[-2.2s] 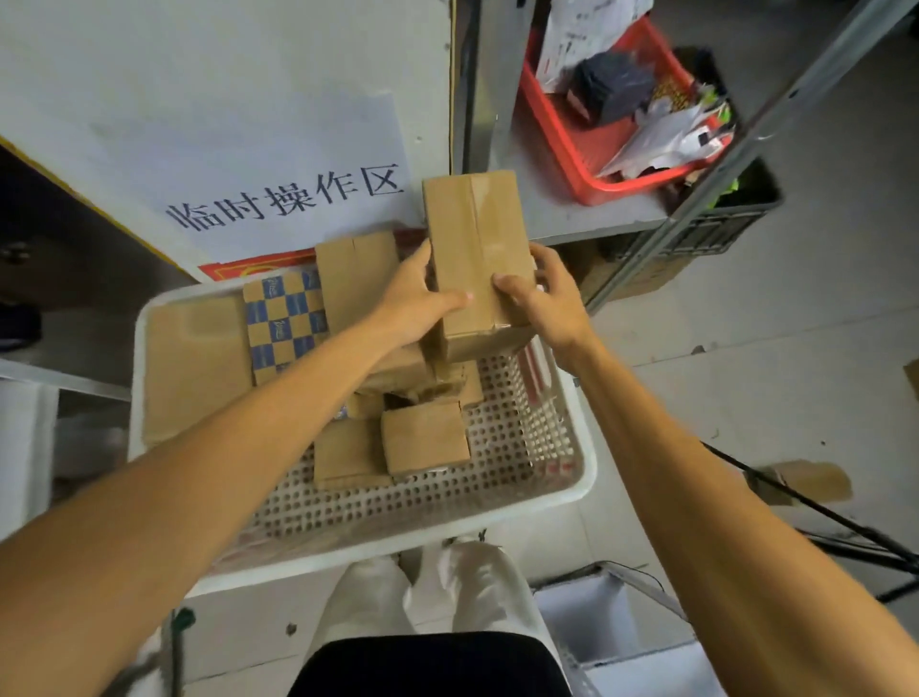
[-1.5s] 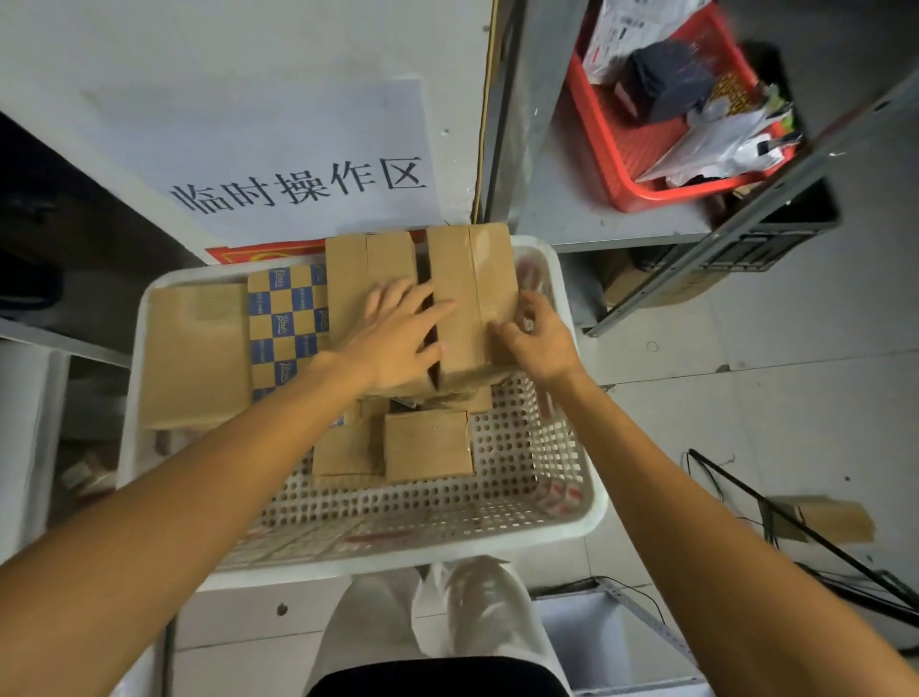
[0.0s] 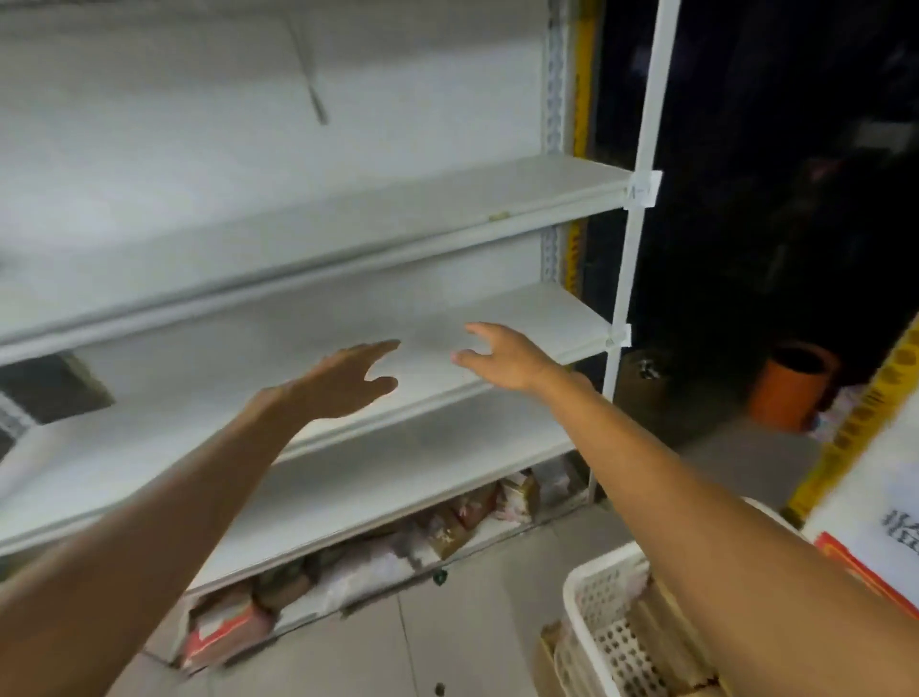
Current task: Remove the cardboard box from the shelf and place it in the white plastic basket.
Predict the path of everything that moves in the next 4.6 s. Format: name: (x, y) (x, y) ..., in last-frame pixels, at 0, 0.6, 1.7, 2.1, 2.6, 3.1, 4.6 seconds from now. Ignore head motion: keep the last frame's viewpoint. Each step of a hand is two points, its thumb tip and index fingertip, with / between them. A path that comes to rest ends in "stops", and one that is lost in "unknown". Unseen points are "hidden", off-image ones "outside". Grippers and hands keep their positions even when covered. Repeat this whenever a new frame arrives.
pale blue plastic-wrapped parcel: hidden outside outside outside outside outside (226, 142)
left hand: (393, 380)/(396, 339) outside outside outside outside outside (183, 175)/(186, 132)
right hand: (452, 353)/(467, 324) (42, 241)/(70, 204) outside outside outside outside (226, 174)/(246, 147)

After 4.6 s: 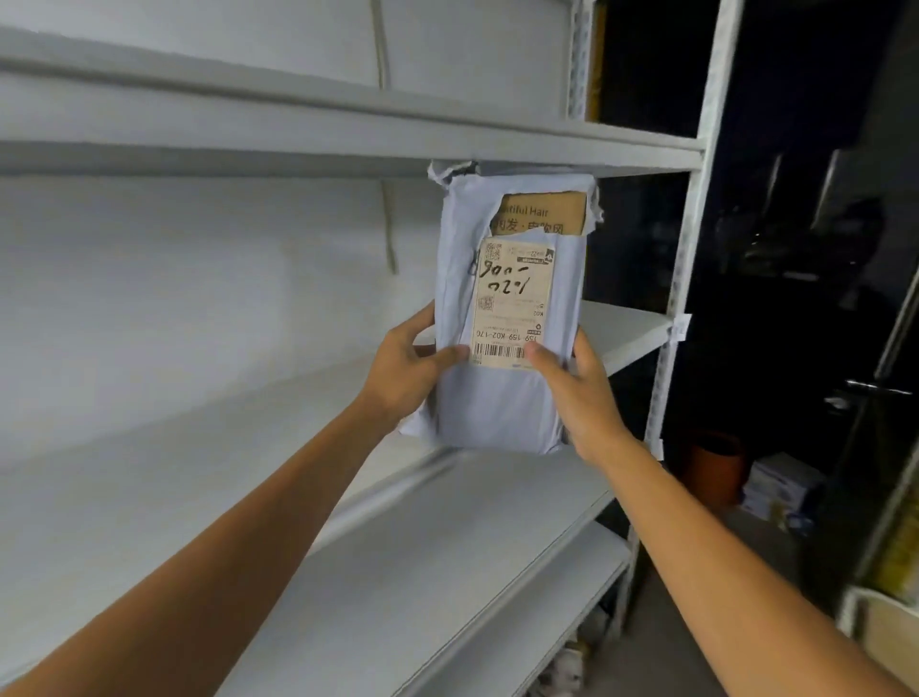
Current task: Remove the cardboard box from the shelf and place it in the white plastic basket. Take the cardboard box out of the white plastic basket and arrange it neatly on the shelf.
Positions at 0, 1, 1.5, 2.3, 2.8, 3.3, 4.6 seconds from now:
pale blue plastic-wrapped parcel: (507, 310) outside outside outside outside outside outside
left hand: (466, 348)/(460, 300) outside outside outside outside outside outside
right hand: (527, 346)/(537, 316) outside outside outside outside outside outside

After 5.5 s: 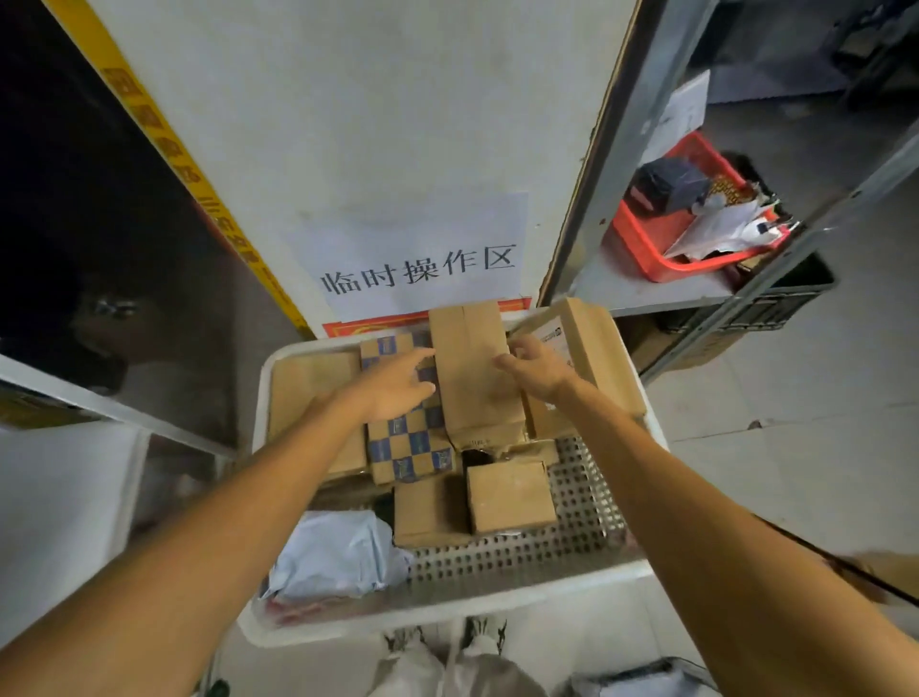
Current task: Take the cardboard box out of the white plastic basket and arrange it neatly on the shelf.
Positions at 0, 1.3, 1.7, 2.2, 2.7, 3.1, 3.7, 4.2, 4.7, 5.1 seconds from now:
brown cardboard box labeled A-2: (475, 374) (494, 322) (202, 281) outside hidden hidden hidden hidden hidden hidden
left hand: (433, 383)/(432, 346) (442, 355)/(438, 287) (154, 327)/(116, 263) outside unknown
right hand: (491, 353)/(505, 340) (522, 339)/(528, 308) (303, 287)/(301, 225) outside unknown

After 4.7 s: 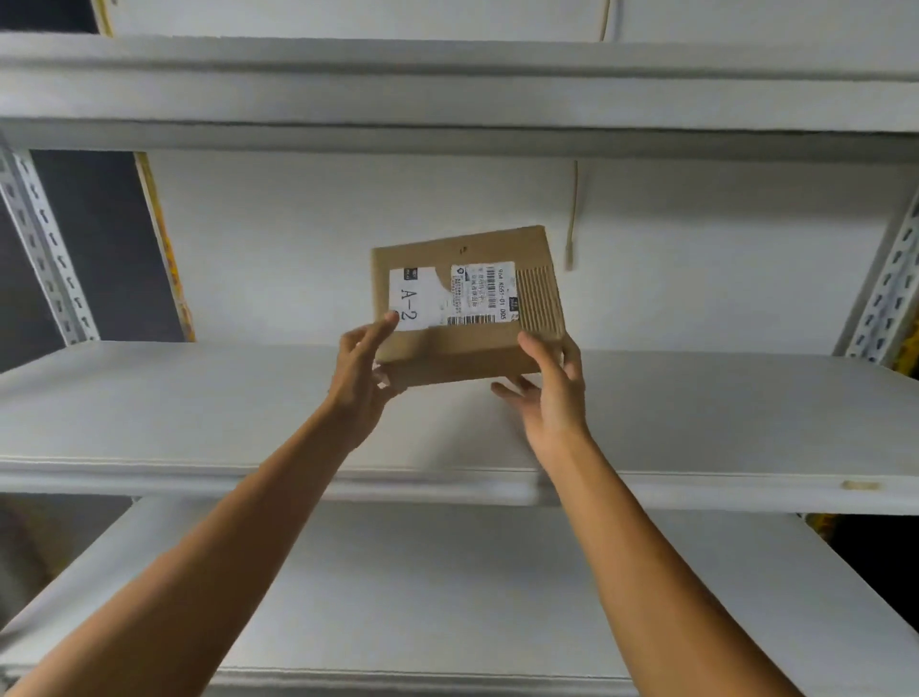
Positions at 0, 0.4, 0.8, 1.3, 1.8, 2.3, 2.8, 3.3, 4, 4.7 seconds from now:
left hand: (399, 318)/(393, 326) (446, 338)/(422, 293) (454, 344)/(424, 320) (460, 338)/(429, 314) (442, 347)/(433, 330) (685, 442)/(689, 398) outside unknown
right hand: (518, 340)/(537, 328) (522, 317)/(562, 313) (485, 304)/(513, 280) (483, 319)/(506, 300) (496, 325)/(517, 310) (746, 457)/(773, 423) outside unknown

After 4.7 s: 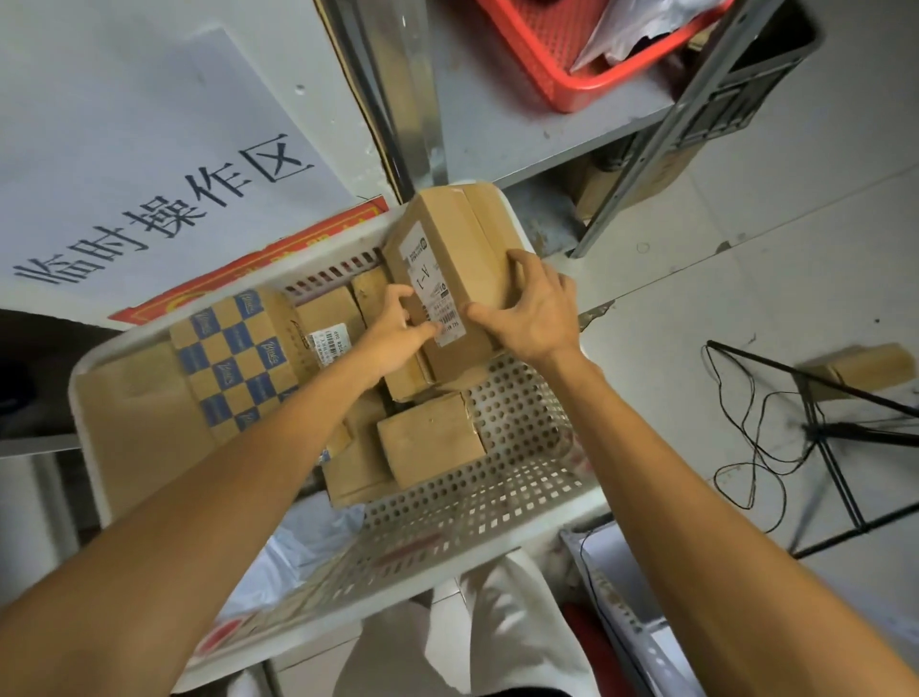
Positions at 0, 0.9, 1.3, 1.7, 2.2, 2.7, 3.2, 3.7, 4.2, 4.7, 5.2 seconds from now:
brown cardboard box labeled A-1: (458, 279) (2, 540) hidden hidden hidden hidden hidden hidden hidden hidden hidden
left hand: (442, 323)/(415, 294) (15, 597)/(55, 456) unknown
right hand: (466, 302)/(511, 249) (124, 524)/(248, 401) unknown

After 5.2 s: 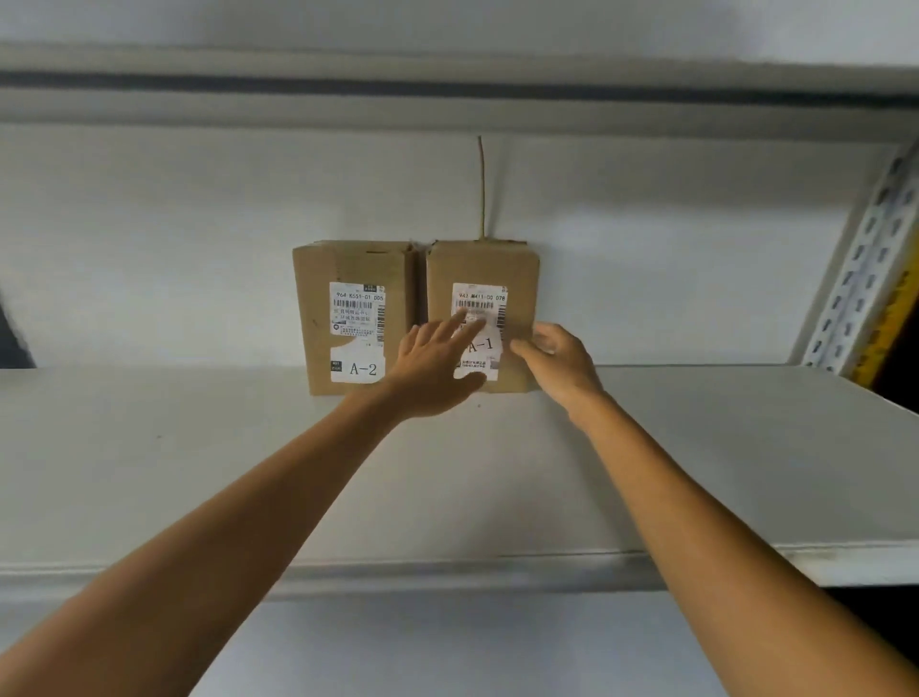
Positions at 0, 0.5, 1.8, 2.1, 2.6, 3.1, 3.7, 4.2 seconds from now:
left hand: (485, 371)/(485, 310) (641, 520)/(661, 461) unknown
right hand: (514, 339)/(525, 327) (727, 517)/(768, 469) unknown

